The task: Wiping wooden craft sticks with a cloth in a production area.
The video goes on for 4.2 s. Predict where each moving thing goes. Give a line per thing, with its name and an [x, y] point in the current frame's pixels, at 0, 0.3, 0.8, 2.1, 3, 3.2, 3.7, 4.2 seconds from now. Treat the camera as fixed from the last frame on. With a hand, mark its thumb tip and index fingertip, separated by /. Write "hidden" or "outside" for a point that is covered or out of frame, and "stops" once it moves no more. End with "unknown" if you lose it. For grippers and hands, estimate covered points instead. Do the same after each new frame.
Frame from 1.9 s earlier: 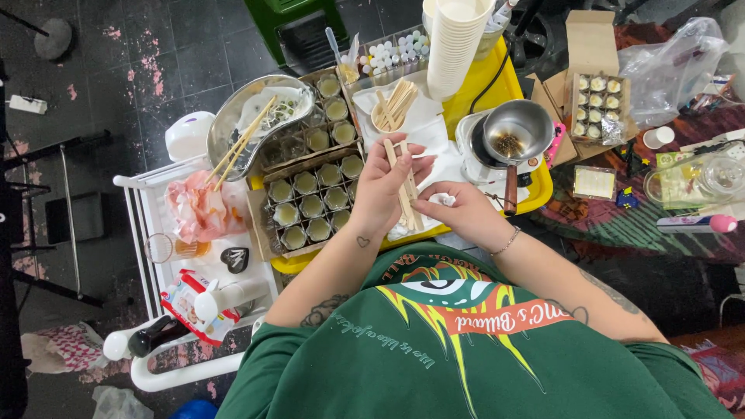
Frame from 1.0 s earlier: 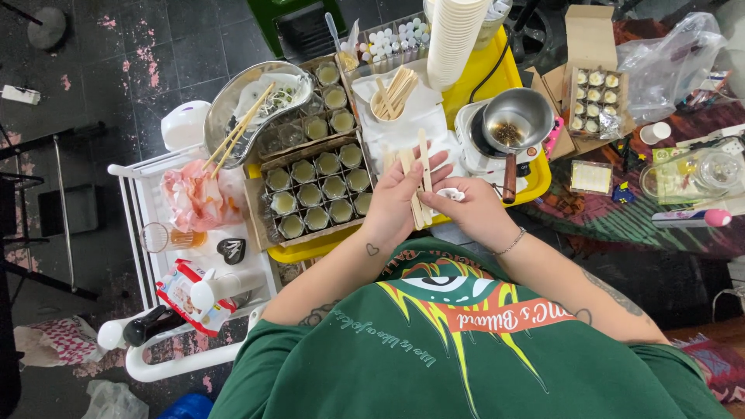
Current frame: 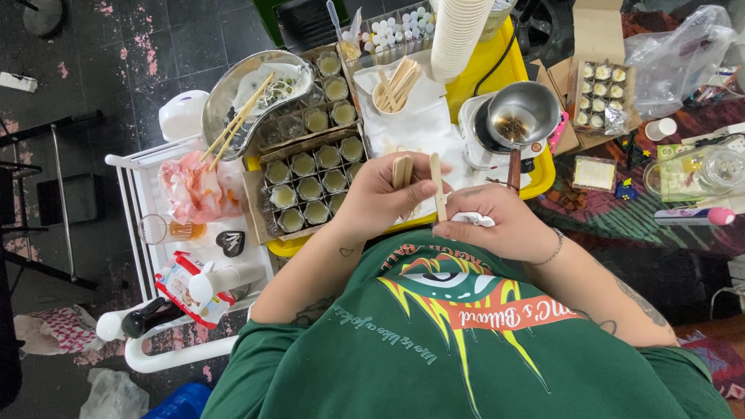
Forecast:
crumpled white cloth: [473, 219] [492, 216] [501, 236] [507, 200] [494, 212] [504, 209] [465, 196] [505, 187]
bunch of wooden craft sticks: [402, 173] [394, 181] [404, 181] [409, 178] [406, 174] [404, 173] [405, 157] [407, 154]
flat wooden craft stick: [439, 187] [434, 203] [444, 202] [450, 196] [447, 188] [446, 187] [433, 167] [437, 169]
left hand: [430, 183]/[440, 175] [427, 194]/[437, 188] [438, 197]/[448, 189] [443, 190]/[451, 186] [440, 183]/[447, 176] [439, 183]/[446, 177] [428, 159]/[438, 155] [429, 156]/[437, 156]
right hand: [441, 234]/[447, 234] [456, 216]/[458, 207] [454, 219]/[452, 211] [470, 190]/[482, 187] [470, 196]/[473, 191] [469, 192]/[480, 190] [447, 195]/[448, 195] [497, 176]/[498, 175]

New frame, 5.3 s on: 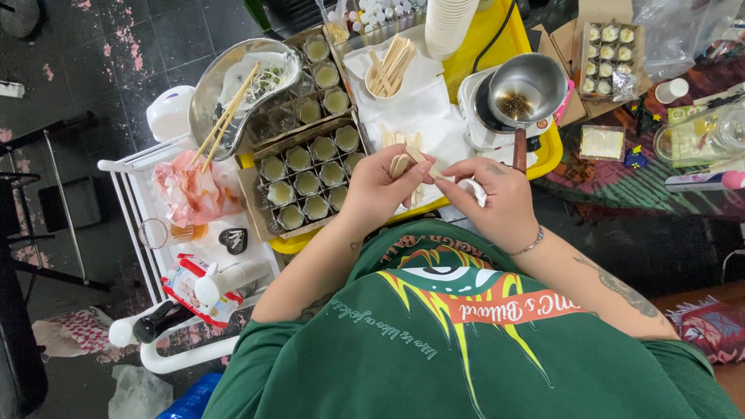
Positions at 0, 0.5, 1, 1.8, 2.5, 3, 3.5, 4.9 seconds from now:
crumpled white cloth: [474, 190] [470, 189] [469, 191] [475, 193] [470, 197] [472, 198] [471, 198] [457, 204]
flat wooden craft stick: [430, 166] [423, 172] [425, 177] [424, 172] [425, 176] [427, 178] [427, 178] [445, 167]
left hand: [425, 164]/[430, 165] [425, 171]/[425, 177] [426, 173]/[424, 179] [420, 176]/[425, 174] [423, 168]/[424, 177] [427, 170]/[434, 164] [428, 169]/[431, 168] [428, 152]/[426, 124]
right hand: [442, 186]/[450, 174] [440, 189]/[440, 182] [441, 189]/[439, 182] [446, 198]/[440, 196] [441, 187]/[442, 180] [443, 190]/[444, 184] [443, 190]/[443, 184] [450, 141]/[456, 193]

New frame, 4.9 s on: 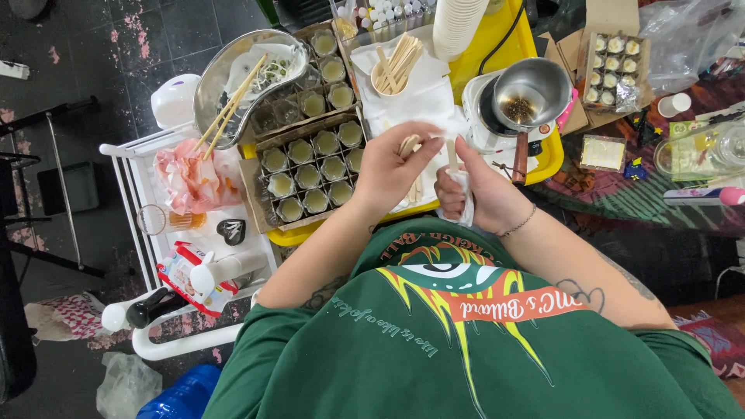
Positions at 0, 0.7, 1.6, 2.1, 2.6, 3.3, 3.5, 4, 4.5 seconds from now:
crumpled white cloth: [463, 200] [486, 165] [532, 161] [472, 178] [472, 177] [481, 183] [493, 177] [485, 181] [462, 184]
bunch of wooden craft sticks: [410, 147] [413, 173] [385, 159] [386, 149] [383, 155] [388, 159] [388, 159] [400, 144] [379, 164]
flat wooden craft stick: [453, 163] [444, 175] [418, 176] [427, 173] [428, 177] [435, 183] [440, 192] hidden hidden
left hand: [437, 147]/[437, 119] [431, 175]/[432, 170] [398, 166]/[390, 169] [416, 165]/[414, 169] [414, 165]/[414, 170] [419, 169]/[416, 177] [414, 164]/[413, 171] [407, 138]/[394, 121] [393, 146]/[408, 142]
right hand: [459, 138]/[462, 190] [500, 131]/[487, 129] [560, 111]/[543, 124] [445, 186]/[446, 184] [449, 173]/[446, 176] [459, 183]/[451, 185] [474, 171]/[466, 176] [489, 163]/[462, 148] [457, 167]/[442, 162]

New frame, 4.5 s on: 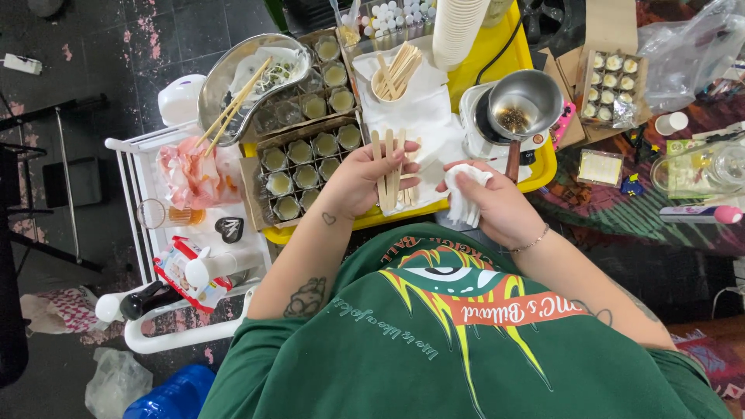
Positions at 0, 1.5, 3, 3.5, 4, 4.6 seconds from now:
crumpled white cloth: [464, 192] [468, 176] [463, 220] [470, 199] [450, 175] [448, 176]
bunch of wooden craft sticks: [384, 170] [412, 189] hidden hidden hidden hidden
flat wooden craft stick: hidden hidden hidden [435, 159] [420, 161] [426, 168]
left hand: [399, 153]/[413, 149] [432, 196]/[432, 186] [422, 164]/[415, 154] [440, 156]/[448, 152] [432, 159]/[429, 158] [425, 151]/[426, 156]
right hand: [461, 175]/[446, 170] [483, 134]/[472, 133] [450, 219]/[440, 205] [463, 190]/[445, 178] [438, 184]/[426, 176] [434, 176]/[424, 180]

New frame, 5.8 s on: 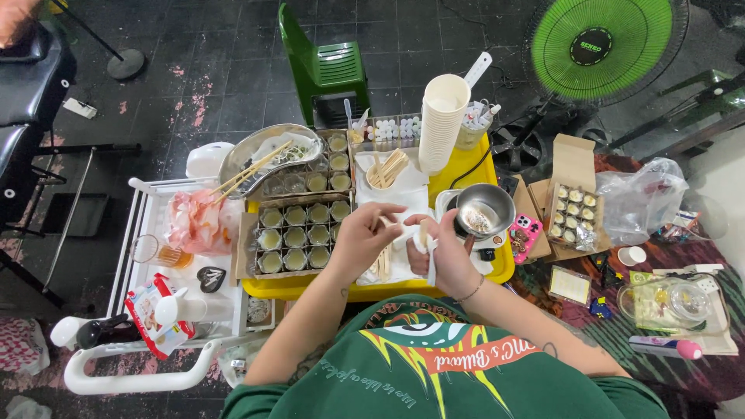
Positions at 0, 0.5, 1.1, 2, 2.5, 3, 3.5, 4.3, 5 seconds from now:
crumpled white cloth: [424, 247] [428, 242] [421, 249] [428, 279] [445, 249] [453, 243] [433, 261] [441, 256] [464, 274]
flat wooden craft stick: [396, 225] [373, 245] [374, 228] [419, 243] [449, 230] [424, 263] [430, 245] hidden hidden
left hand: [398, 225]/[399, 211] [373, 209]/[373, 207] [370, 200]/[381, 202] [414, 231]/[422, 218] [406, 237]/[411, 216] [420, 268]/[420, 275] [414, 234]/[417, 225] [402, 210]/[399, 215] [414, 224]/[408, 230]
right hand: [453, 206]/[407, 228] [421, 234]/[414, 225] [414, 246]/[404, 231] [423, 223]/[422, 266] [452, 213]/[446, 236] [489, 193]/[454, 199] [471, 214]/[412, 226] [415, 257]/[413, 253] [444, 259]/[446, 248]

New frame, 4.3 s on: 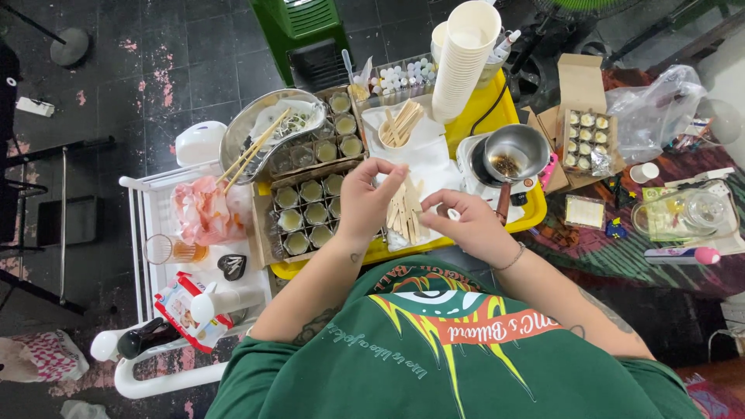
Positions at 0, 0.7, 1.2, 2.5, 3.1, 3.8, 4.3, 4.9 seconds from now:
crumpled white cloth: [452, 215] [477, 229] [469, 256] [470, 240] [469, 251] [468, 224] [463, 226] [469, 238]
flat wooden craft stick: hidden hidden [434, 223] [434, 226] [436, 226] [429, 217] [426, 215] [419, 209]
left hand: [403, 170]/[401, 175] [417, 181]/[411, 187] [422, 193]/[428, 196] [421, 206]/[420, 213] [422, 208]/[427, 208] [416, 203]/[416, 206] [414, 201]/[416, 206] [409, 192]/[408, 200]
right hand: [424, 219]/[421, 215] [454, 215]/[455, 203] [442, 235]/[434, 246] [442, 223]/[438, 227] [446, 218]/[429, 225] [444, 218]/[438, 216] [436, 226]/[433, 223] [451, 206]/[445, 213]

